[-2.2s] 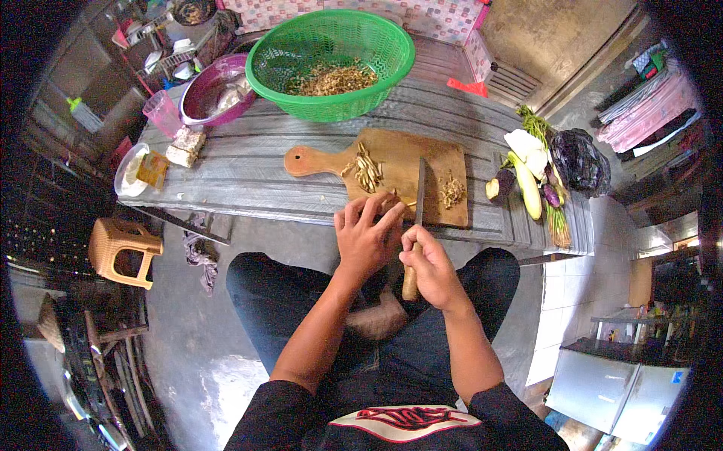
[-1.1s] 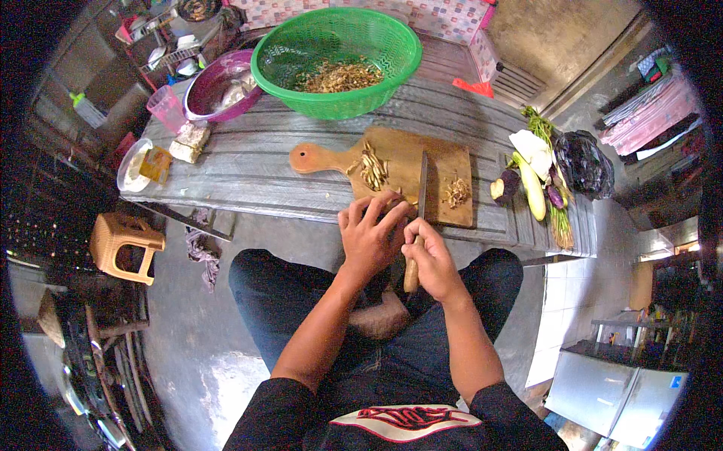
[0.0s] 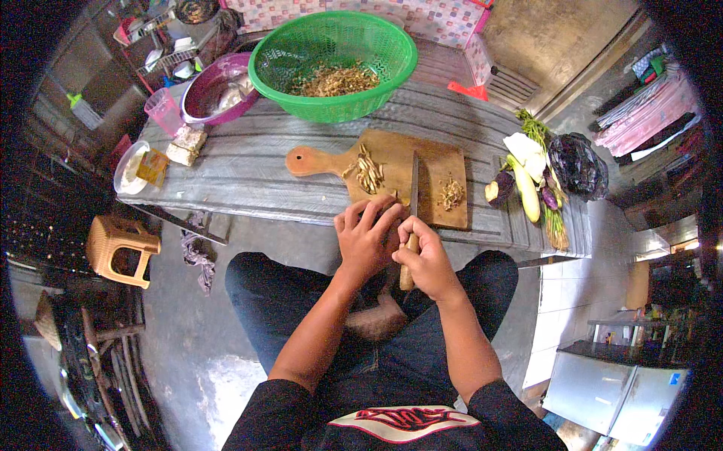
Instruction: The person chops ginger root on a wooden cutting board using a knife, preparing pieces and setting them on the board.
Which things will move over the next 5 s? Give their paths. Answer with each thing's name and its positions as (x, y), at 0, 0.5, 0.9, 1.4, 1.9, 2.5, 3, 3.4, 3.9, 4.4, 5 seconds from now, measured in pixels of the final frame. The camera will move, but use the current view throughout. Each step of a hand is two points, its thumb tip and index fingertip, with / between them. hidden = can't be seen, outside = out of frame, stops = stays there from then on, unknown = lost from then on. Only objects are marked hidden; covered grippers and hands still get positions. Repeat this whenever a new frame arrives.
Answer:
left hand: (396, 230)/(399, 207) (396, 228)/(398, 207) (392, 224)/(393, 207) (377, 213)/(374, 186) (367, 195)/(360, 187) (393, 212)/(395, 202) stops

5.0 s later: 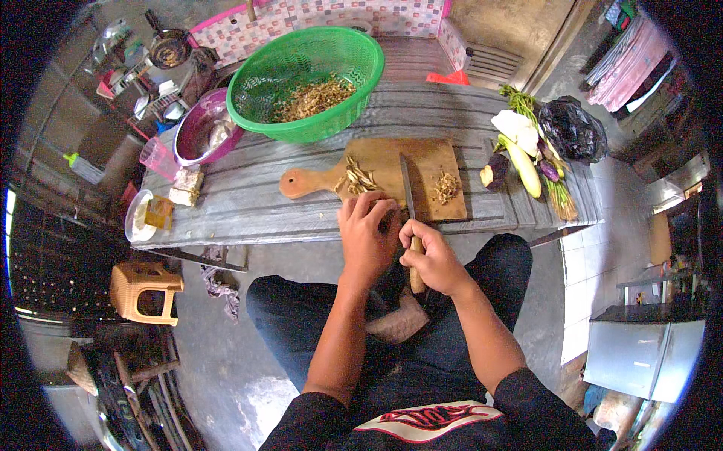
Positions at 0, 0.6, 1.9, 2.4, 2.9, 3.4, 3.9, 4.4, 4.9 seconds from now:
left hand: (395, 217)/(393, 205) (395, 216)/(396, 206) (394, 215)/(395, 206) (395, 215)/(394, 205) (387, 220)/(385, 210) (385, 222)/(385, 209) (384, 219)/(381, 208) (385, 217)/(384, 206) (383, 230)/(384, 214)
right hand: (401, 257)/(406, 248) (400, 264)/(406, 254) (405, 265)/(410, 255) (401, 258)/(406, 250) (399, 273)/(404, 264) (399, 268)/(405, 260) (399, 267)/(403, 259) (404, 261)/(409, 248) (401, 272)/(406, 261)

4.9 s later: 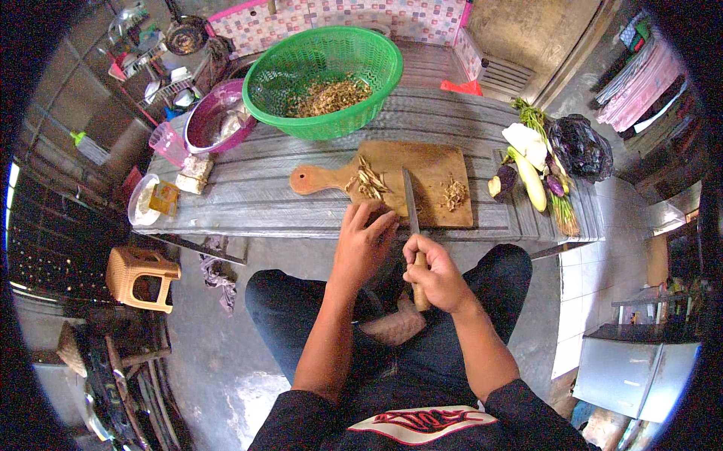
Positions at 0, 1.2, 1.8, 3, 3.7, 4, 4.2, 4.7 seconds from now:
knife with wooden handle: (413, 228) (410, 227) (408, 226) (417, 220) (424, 226) (397, 224) (387, 225) (424, 225)
left hand: (390, 232)/(392, 217) (389, 237)/(395, 217) (389, 233)/(393, 216) (393, 240)/(409, 217) (378, 232)/(383, 202) (372, 231)/(372, 203) (356, 228)/(358, 206) (354, 231)/(361, 212)
right hand: (405, 275)/(411, 265) (400, 273)/(406, 262) (396, 271)/(403, 259) (409, 259)/(414, 251) (413, 269)/(418, 259) (384, 269)/(391, 258) (369, 271)/(375, 258) (410, 267)/(415, 253)

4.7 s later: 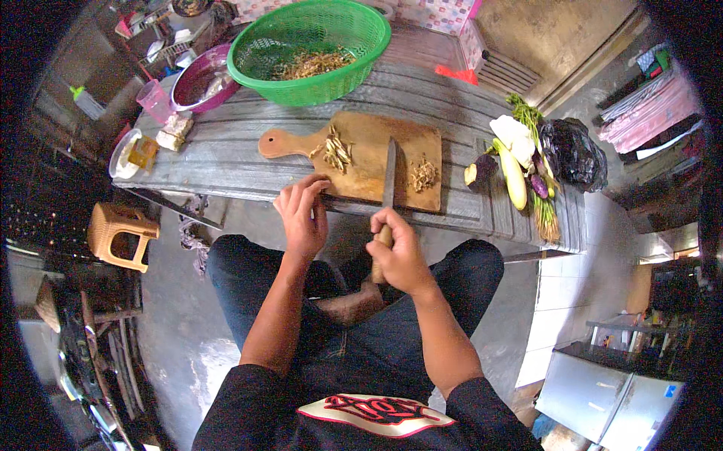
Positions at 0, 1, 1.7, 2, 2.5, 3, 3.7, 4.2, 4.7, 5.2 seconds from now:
knife with wooden handle: (387, 203) (410, 200) (407, 202) (400, 201) (388, 207) (388, 206) (390, 204) (392, 202) (389, 201) (387, 197)
left hand: (317, 201)/(325, 182) (312, 158)/(307, 151) (360, 183)/(360, 175) (346, 187)/(348, 178) (363, 191)/(360, 176) (352, 192)/(357, 182) (362, 191)/(360, 178) (364, 193)/(365, 183) stops
right hand: (368, 245)/(375, 231) (385, 237)/(391, 224) (382, 238)/(390, 226) (378, 240)/(385, 228) (368, 250)/(375, 236) (368, 252)/(374, 238) (371, 249)/(376, 235) (371, 245)/(377, 232) (370, 235)/(377, 227) (367, 236)/(374, 227)

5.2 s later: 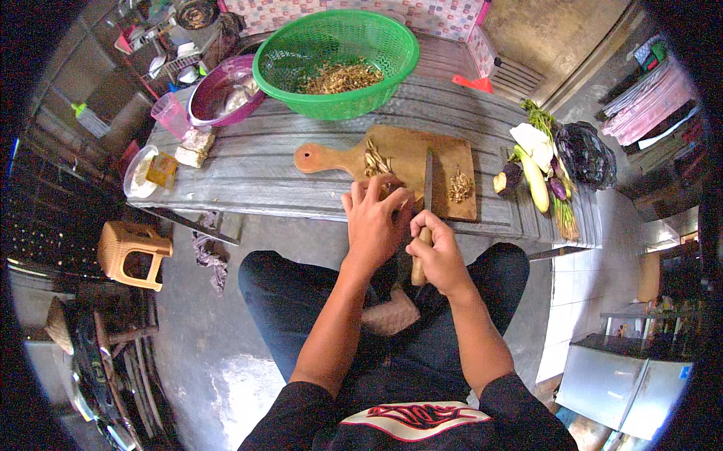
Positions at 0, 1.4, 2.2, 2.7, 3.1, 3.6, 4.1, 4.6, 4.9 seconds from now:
knife with wooden handle: (427, 209) (426, 208) (423, 215) (418, 211) (417, 216) (418, 215) (413, 210) (411, 216) (411, 215)
thin ginger strip: (416, 201) (415, 200) hidden hidden (401, 202) stops
left hand: (407, 206)/(408, 198) (406, 205)/(406, 196) (406, 208)/(407, 196) (404, 208)/(406, 196) (396, 210)/(398, 193) (378, 213)/(378, 199) (387, 209)/(386, 200) stops
right hand: (409, 247)/(416, 238) (411, 244)/(418, 236) (403, 253)/(412, 245) (400, 251)/(408, 243) (400, 257)/(409, 248) (401, 254)/(410, 244) (396, 249)/(403, 242) stops

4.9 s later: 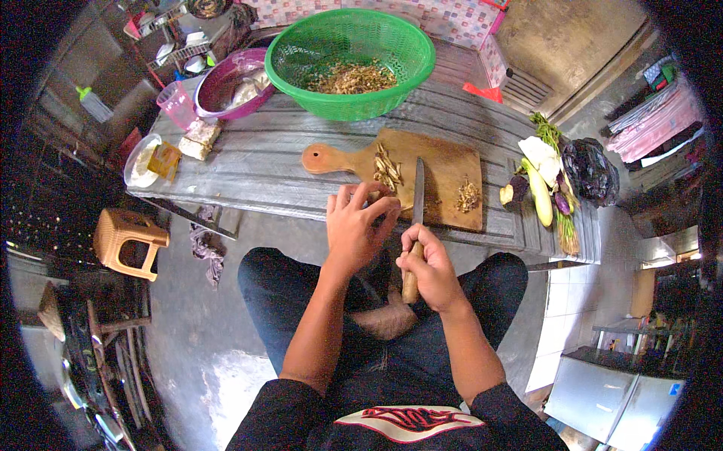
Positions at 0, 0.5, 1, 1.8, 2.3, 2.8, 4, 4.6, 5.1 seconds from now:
knife with wooden handle: (417, 222) (410, 221) (413, 221) (408, 224) (407, 222) (416, 225) (422, 221) (428, 224) (459, 224)
left hand: (393, 211)/(393, 204) (394, 211)/(394, 203) (390, 214)/(392, 204) (388, 214)/(390, 206) (389, 214)/(388, 203) (391, 217)/(393, 206) (391, 214)/(391, 204) (384, 212)/(383, 203) (381, 211)/(379, 197)
right hand: (396, 259)/(405, 249) (385, 260)/(395, 250) (390, 256)/(399, 245) (382, 264)/(392, 251) (384, 260)/(393, 249) (395, 263)/(404, 253) (402, 256)/(410, 248) (414, 264)/(417, 255) (442, 261)/(446, 249)

